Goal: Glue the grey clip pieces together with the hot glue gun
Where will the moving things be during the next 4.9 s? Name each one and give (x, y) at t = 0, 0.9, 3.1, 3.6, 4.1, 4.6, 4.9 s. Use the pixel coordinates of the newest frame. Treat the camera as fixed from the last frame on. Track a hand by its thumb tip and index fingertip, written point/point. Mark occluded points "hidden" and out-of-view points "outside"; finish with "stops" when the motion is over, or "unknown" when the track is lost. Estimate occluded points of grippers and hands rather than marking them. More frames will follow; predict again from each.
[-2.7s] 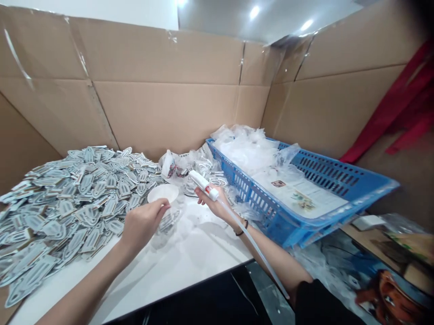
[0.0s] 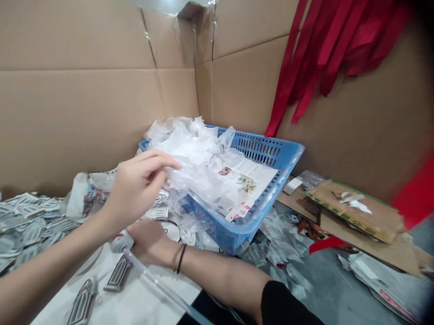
white hot glue gun: (121, 242) (107, 249) (113, 260) (122, 246) (131, 231) (139, 215) (140, 216)
bunch of empty plastic bags: (190, 147) (190, 147) (238, 176) (232, 175) (221, 181) stops
right hand: (119, 254)/(127, 248) (115, 264)/(120, 258) (112, 272)/(119, 254) unknown

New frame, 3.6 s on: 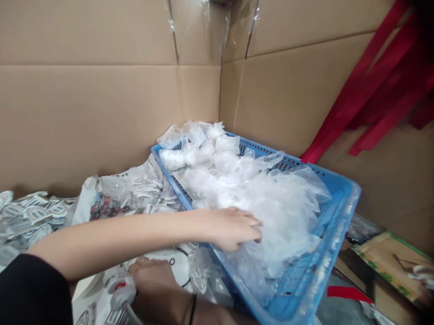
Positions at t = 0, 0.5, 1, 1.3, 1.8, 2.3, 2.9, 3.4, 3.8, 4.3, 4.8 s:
white hot glue gun: (124, 275) (135, 264) (145, 245) (147, 245) (135, 261) (128, 272) (132, 265) (133, 263) (135, 261) (133, 266) (133, 266)
grey pointed clip piece: (115, 316) (115, 316) (115, 316) (115, 316) outside outside outside outside stops
bunch of empty plastic bags: (261, 212) (251, 228) stops
left hand: (238, 240)/(259, 245) (163, 254)/(190, 230) outside/(106, 324) unknown

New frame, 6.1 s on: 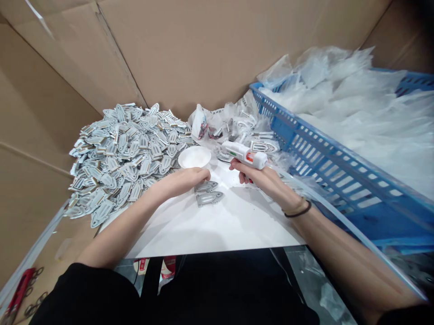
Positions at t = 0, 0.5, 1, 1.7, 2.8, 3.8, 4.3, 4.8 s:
white hot glue gun: (244, 155) (244, 156) (243, 156) (245, 157) (241, 163) (233, 178) (234, 177) (237, 175)
grey pointed clip piece: (207, 187) (207, 187) (207, 187) (205, 187) (196, 177) (199, 176) stops
left hand: (201, 179)/(206, 182) (205, 184)/(206, 184) (203, 180)/(207, 182) (210, 190)/(207, 184) (206, 174)/(199, 175) (209, 178)/(210, 179) stops
right hand: (231, 164)/(232, 169) (232, 164)/(233, 169) (230, 166)/(232, 169) (231, 166)/(233, 170) (224, 171)/(227, 176) (227, 186)/(240, 193) (230, 187)/(240, 190) (226, 183)/(239, 190)

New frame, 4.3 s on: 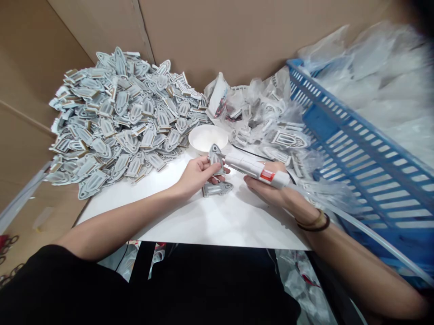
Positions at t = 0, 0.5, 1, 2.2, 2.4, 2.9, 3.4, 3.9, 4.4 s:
white hot glue gun: (255, 168) (262, 167) (268, 161) (259, 170) (255, 172) (257, 171) (256, 172) (257, 171) (267, 166)
left hand: (226, 164)/(224, 165) (222, 162)/(223, 163) (218, 167)/(217, 165) (216, 158)/(210, 161) (218, 160)/(211, 163) (220, 162)/(214, 164) (219, 162)/(214, 163) (218, 161)/(212, 162) (213, 157)/(210, 157)
right hand: (247, 177)/(261, 184) (245, 173)/(260, 183) (248, 170)/(251, 178) (246, 176)/(255, 185) (247, 180)/(259, 186) (249, 180)/(262, 186) (249, 181)/(263, 186) (249, 180)/(260, 185) (251, 171)/(259, 181)

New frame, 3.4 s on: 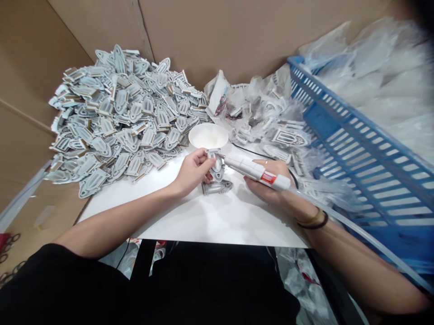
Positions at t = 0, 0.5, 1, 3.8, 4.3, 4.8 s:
white hot glue gun: (256, 171) (257, 169) (267, 165) (267, 156) (265, 156) (272, 151)
grey pointed clip piece: (216, 165) (215, 163) (213, 158) hidden hidden (34, 190)
left hand: (219, 160)/(214, 161) (218, 159)/(212, 161) (213, 155)/(210, 155) (77, 152)/(73, 146) unknown
right hand: (249, 179)/(263, 184) (249, 178)/(260, 183) (251, 169)/(259, 179) (252, 163)/(266, 175) (251, 164)/(266, 174) unknown

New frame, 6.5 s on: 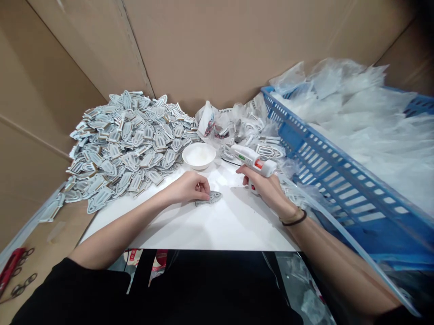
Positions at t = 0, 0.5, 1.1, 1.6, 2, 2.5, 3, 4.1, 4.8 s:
white hot glue gun: (252, 160) (252, 161) (251, 163) (251, 163) (251, 162) (252, 162) (254, 162) (250, 165) (245, 172)
grey pointed clip piece: (210, 198) (210, 198) (210, 198) (209, 198) (210, 195) (210, 194) (205, 171) (208, 180) (201, 170)
left hand: (212, 200)/(208, 197) (210, 196)/(209, 197) (208, 197)/(206, 197) (211, 205)/(208, 197) (212, 202)/(213, 197) (210, 196)/(207, 192) (211, 176)/(207, 172) (209, 189)/(209, 180) (206, 171)/(204, 173)

